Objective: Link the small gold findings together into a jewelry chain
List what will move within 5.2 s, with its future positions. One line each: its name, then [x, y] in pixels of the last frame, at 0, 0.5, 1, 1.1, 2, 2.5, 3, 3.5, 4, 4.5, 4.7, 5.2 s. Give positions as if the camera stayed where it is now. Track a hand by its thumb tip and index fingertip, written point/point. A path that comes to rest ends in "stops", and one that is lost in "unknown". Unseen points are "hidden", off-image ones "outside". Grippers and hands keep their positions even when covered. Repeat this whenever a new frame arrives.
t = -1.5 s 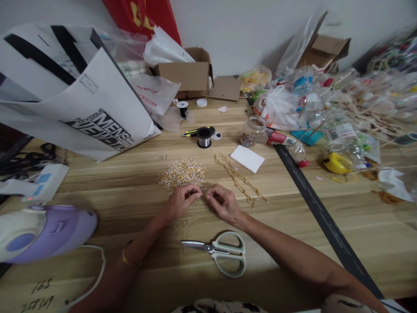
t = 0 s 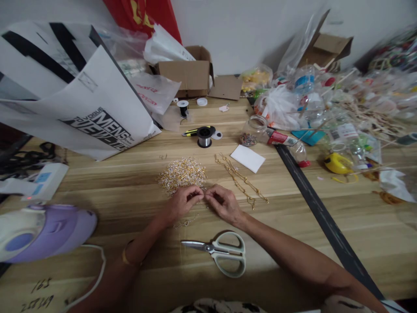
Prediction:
left hand: [203, 196]/[203, 199] [203, 196]/[204, 200] [201, 194]/[200, 199] [201, 195]/[200, 199] [201, 196]/[200, 201] [201, 197]/[200, 202] [200, 196]/[198, 202] [200, 198]/[198, 202] [200, 197]/[198, 202] [194, 188]/[194, 193] [192, 186]/[194, 187] [195, 188]/[196, 190]

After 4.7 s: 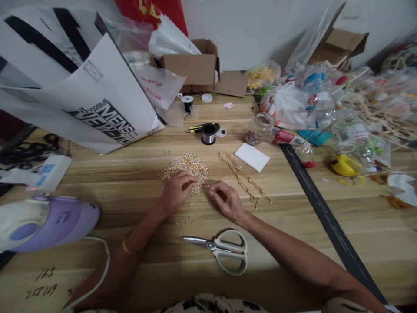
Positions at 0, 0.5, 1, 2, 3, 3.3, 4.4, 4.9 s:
short gold chain piece: [208, 190] [209, 190] [213, 185] stops
right hand: [212, 193]/[211, 196] [211, 193]/[211, 195] [215, 187]/[215, 189] stops

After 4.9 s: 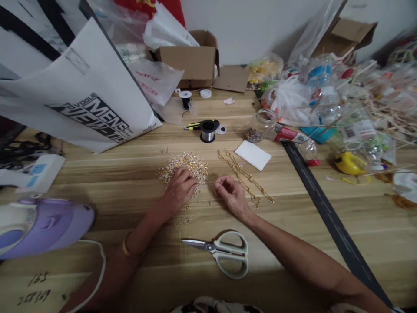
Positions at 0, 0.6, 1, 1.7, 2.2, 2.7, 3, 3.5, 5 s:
left hand: [197, 184]/[200, 184] [197, 184]/[198, 186] [197, 183]/[197, 185] [207, 203]/[205, 207] [206, 201]/[205, 206] [209, 203]/[208, 205] [209, 201]/[208, 204] [209, 200]/[208, 204] [208, 206]/[209, 208]

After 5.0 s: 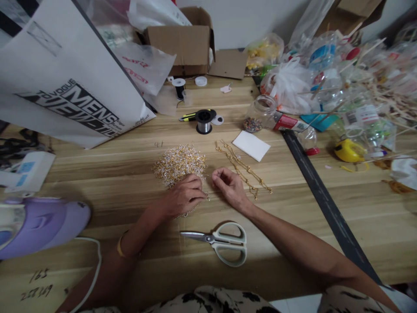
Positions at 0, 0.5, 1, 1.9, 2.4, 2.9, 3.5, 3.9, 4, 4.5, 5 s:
short gold chain piece: [212, 176] [212, 176] [212, 176] [205, 183] [202, 187] [202, 187] [202, 188] [201, 187] [202, 186] stops
left hand: [205, 199]/[206, 201] [205, 201]/[207, 203] [203, 197]/[204, 201] [203, 188]/[205, 185] [202, 187]/[201, 190] [201, 186]/[201, 190] [200, 187]/[201, 192] [199, 186]/[200, 191] [198, 185]/[199, 190] [166, 154]/[168, 155] [169, 149]/[170, 151]
right hand: [213, 177]/[214, 180] [213, 177]/[214, 181] [213, 177]/[214, 180] [208, 185]/[207, 188] [205, 189]/[205, 190] [204, 189]/[204, 192] [204, 189]/[203, 191] [205, 189]/[204, 192] stops

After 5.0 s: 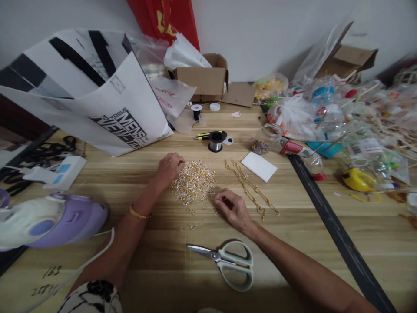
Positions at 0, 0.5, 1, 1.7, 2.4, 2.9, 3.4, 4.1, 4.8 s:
small gold pin finding: hidden hidden hidden [204, 190] [211, 199] stops
left hand: [184, 163]/[185, 164] [184, 163]/[185, 165] [186, 164]/[186, 167] [205, 191]/[203, 193] [212, 199]/[209, 204] stops

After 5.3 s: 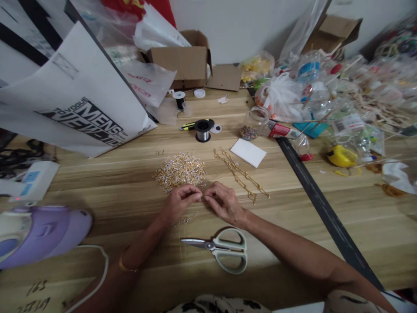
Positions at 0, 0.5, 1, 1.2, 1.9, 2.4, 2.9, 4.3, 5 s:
short gold chain piece: [203, 196] [203, 197] [202, 198] [202, 197] [205, 194] [203, 196] [203, 195] [213, 183] [214, 181]
left hand: [203, 196]/[201, 198] [202, 196]/[199, 200] [202, 196]/[198, 202] [201, 196]/[197, 201] [200, 194]/[196, 200] [202, 197]/[199, 201] [201, 195]/[200, 198] [204, 195]/[203, 199] [207, 185]/[204, 185]
right hand: [207, 198]/[206, 200] [205, 200]/[204, 200] [205, 200]/[203, 200] [206, 200]/[203, 200] [209, 196]/[212, 198] [207, 199]/[206, 197] [207, 197]/[204, 197] [214, 183]/[214, 185] [216, 182]/[215, 185]

